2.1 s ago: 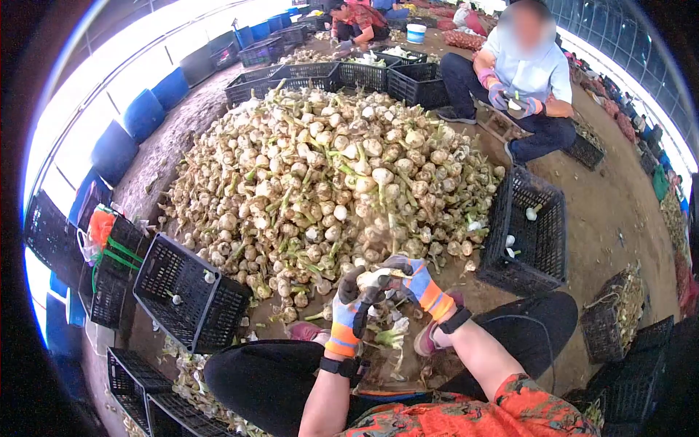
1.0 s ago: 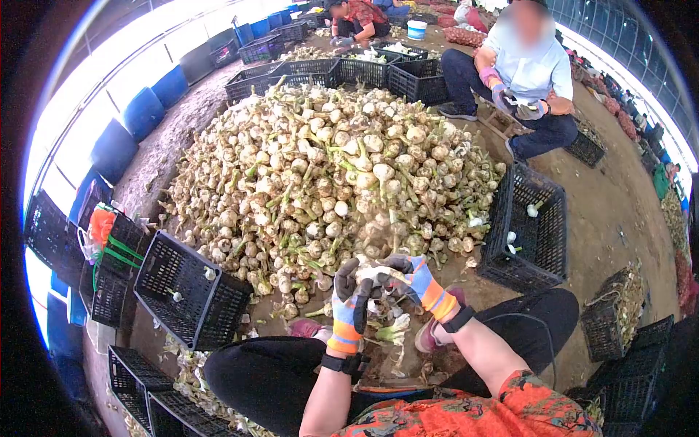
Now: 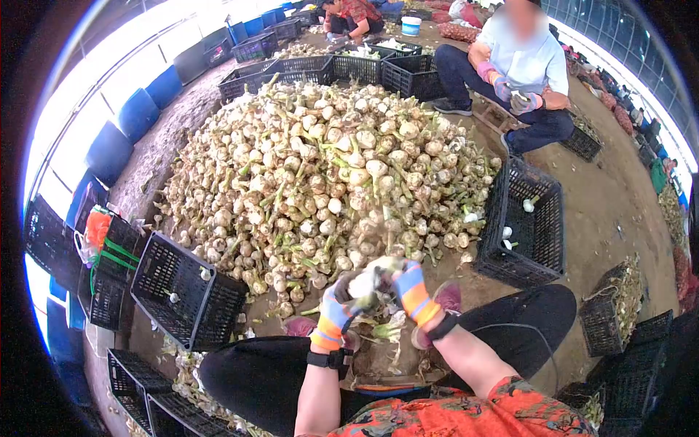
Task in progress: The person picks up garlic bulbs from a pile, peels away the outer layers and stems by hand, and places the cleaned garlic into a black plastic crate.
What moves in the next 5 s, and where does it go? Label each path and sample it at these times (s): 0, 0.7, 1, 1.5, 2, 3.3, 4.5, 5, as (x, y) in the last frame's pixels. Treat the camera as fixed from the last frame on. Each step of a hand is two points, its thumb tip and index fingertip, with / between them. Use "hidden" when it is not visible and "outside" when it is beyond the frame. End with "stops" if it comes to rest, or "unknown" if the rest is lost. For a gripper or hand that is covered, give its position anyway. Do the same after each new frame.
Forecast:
garlic bulb with stem: (362, 284) (362, 299) (361, 299) (354, 278) (257, 276) (174, 296) stops
garlic bulb with stem: hidden hidden hidden hidden hidden (349, 262) (352, 272) (359, 280)
left hand: (373, 297)/(366, 274) (376, 301)/(352, 264) (374, 303)/(353, 269) (340, 282)/(337, 271) (249, 283)/(260, 262) (351, 283)/(325, 263) (356, 284)/(338, 258) (370, 291)/(352, 260)
right hand: (391, 270)/(386, 261) (372, 296)/(369, 285) (364, 291)/(361, 281) (371, 268)/(373, 254) (386, 282)/(388, 271) (356, 270)/(346, 261) (402, 248)/(393, 245) (374, 284)/(368, 268)

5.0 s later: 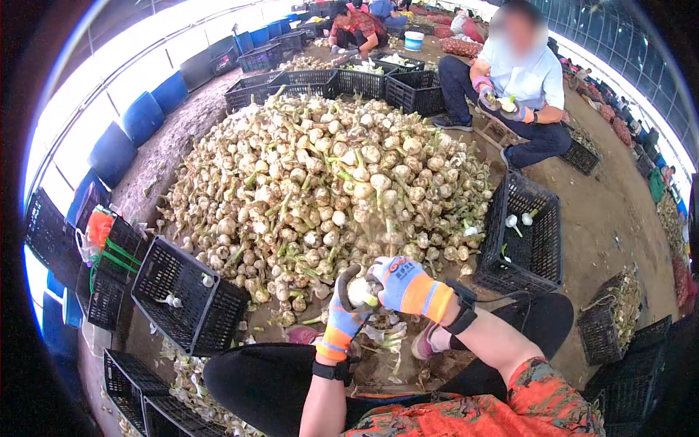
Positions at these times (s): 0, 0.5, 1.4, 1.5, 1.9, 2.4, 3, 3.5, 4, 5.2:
garlic bulb with stem: (362, 291) (347, 276) (506, 222) (545, 211) (529, 231) (529, 231) (529, 231) (529, 231) (529, 231) hidden
garlic bulb with stem: hidden hidden hidden hidden (353, 281) (361, 279) (375, 272) (380, 287) (375, 294) (357, 291)
left hand: (375, 299)/(358, 269) (340, 284)/(332, 275) (311, 273)/(307, 271) (316, 274)/(310, 272) (346, 284)/(327, 269) (373, 283)/(352, 264) (370, 278)/(366, 261) (388, 302)/(380, 273) (393, 303)/(374, 266) (345, 280)/(352, 272)
right hand: (379, 293)/(374, 277) (369, 284)/(372, 265) (456, 236)/(447, 229) (387, 260)/(380, 252) (359, 268)/(355, 263) (371, 269)/(368, 262) (401, 271)/(399, 249) (420, 264)/(418, 263) (396, 292)/(387, 278) (398, 282)/(387, 284)

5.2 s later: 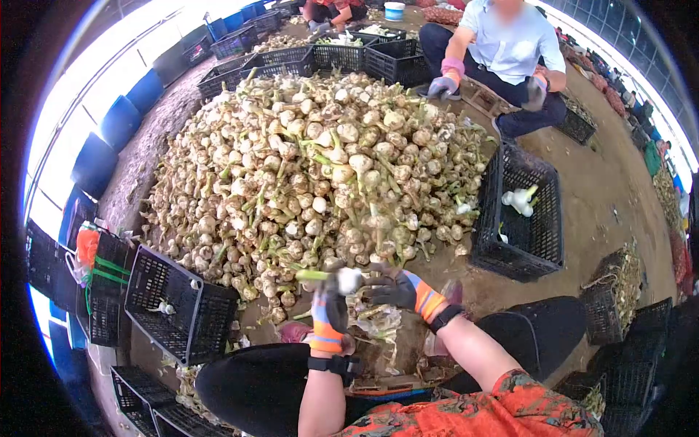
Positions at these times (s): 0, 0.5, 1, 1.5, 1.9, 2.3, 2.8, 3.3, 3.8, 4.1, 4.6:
garlic bulb with stem: (346, 281) (522, 217) stops
garlic bulb with stem: hidden hidden (357, 269) (359, 278) (352, 277) (357, 282) (364, 289) (350, 280) (331, 286) (346, 283) (350, 289)
left hand: (327, 279)/(335, 269) (333, 276)/(322, 264) (370, 280)/(343, 254) (377, 289)/(347, 263) (348, 285)/(344, 266) (357, 287)/(351, 271) (382, 308)/(359, 268) (348, 284)/(337, 268) (306, 283)/(316, 263) (331, 281)/(336, 269) (342, 286)/(335, 273)
right hand: (385, 277)/(374, 278) (380, 253)/(378, 235) (372, 256)/(367, 252) (382, 277)/(375, 267) (384, 274)/(383, 260) (387, 266)/(380, 259) (412, 253)/(411, 247) (377, 280)/(370, 267) (384, 277)/(375, 271) (366, 278)/(363, 267) (374, 291)/(376, 272)

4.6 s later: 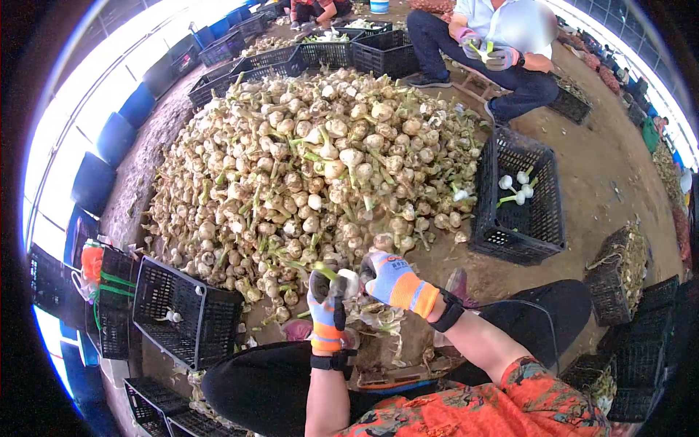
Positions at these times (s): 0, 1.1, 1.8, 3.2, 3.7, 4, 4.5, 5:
garlic bulb with stem: (345, 283) (339, 273) (463, 199) hidden hidden hidden hidden hidden
left hand: (336, 281)/(329, 268) (327, 275)/(327, 262) (311, 278)/(318, 264) (364, 287)/(331, 269) (363, 288)/(328, 270) (359, 289)/(326, 270) (339, 284)/(333, 263) (325, 284)/(333, 265)
right hand: (369, 284)/(371, 265) (360, 273)/(359, 264) (462, 207)/(444, 198) (361, 272)/(357, 254) (358, 271)/(355, 259) (370, 272)/(358, 250) (372, 278)/(364, 252) (369, 280)/(360, 266)

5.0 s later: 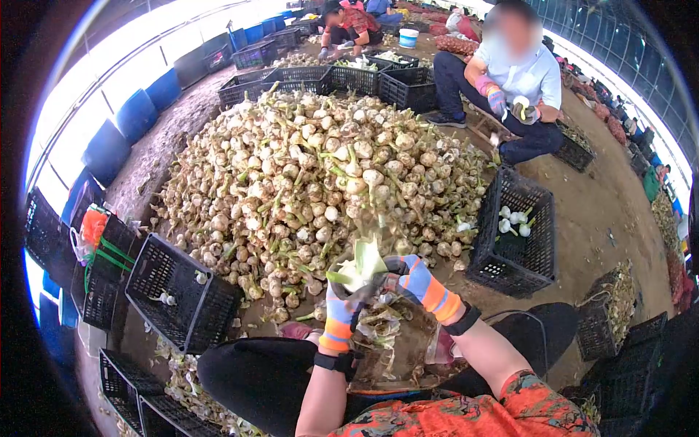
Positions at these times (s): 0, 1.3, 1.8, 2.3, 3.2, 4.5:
garlic bulb with stem: (358, 277) (329, 267) (354, 276) (330, 276) (522, 226) hidden
left hand: (345, 277)/(351, 263) (312, 272)/(308, 265) (341, 274)/(335, 266) (299, 270)/(312, 251) (329, 266)/(327, 261) (379, 286)/(359, 260)
right hand: (387, 276)/(379, 264) (416, 242)/(417, 234) (372, 275)/(371, 266) (387, 288)/(387, 280) (393, 267)/(389, 258) (386, 270)/(376, 259)

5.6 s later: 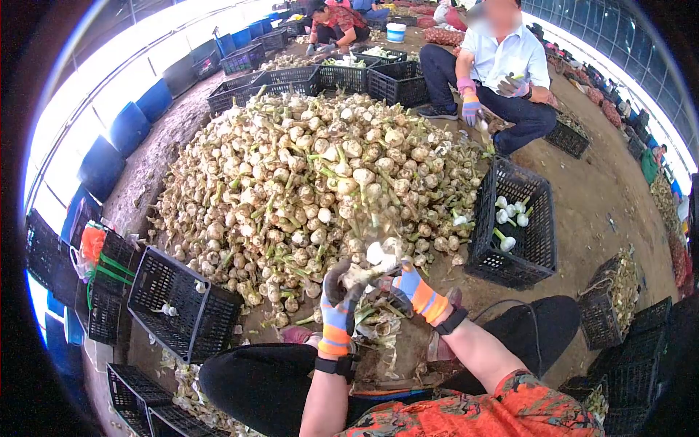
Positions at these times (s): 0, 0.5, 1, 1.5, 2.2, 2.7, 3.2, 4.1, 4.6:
garlic bulb with stem: (356, 277) (351, 283) (365, 292) (356, 287) (360, 302) (357, 281) (353, 280) (355, 275) (336, 280)
left hand: (361, 286)/(347, 264) (353, 281)/(352, 273) (349, 283)/(360, 288) (369, 296)/(346, 263) (377, 315)/(353, 277) (355, 288)/(343, 272) (339, 283)/(339, 272) (338, 280)/(337, 270) (319, 282)/(311, 264)
right hand: (383, 278)/(376, 262) (384, 278)/(375, 265) (392, 267)/(390, 255) (375, 279)/(366, 266) (382, 300)/(371, 287) (380, 287)/(379, 266) (374, 282)/(378, 260) (385, 265)/(381, 254) (393, 289)/(393, 279)

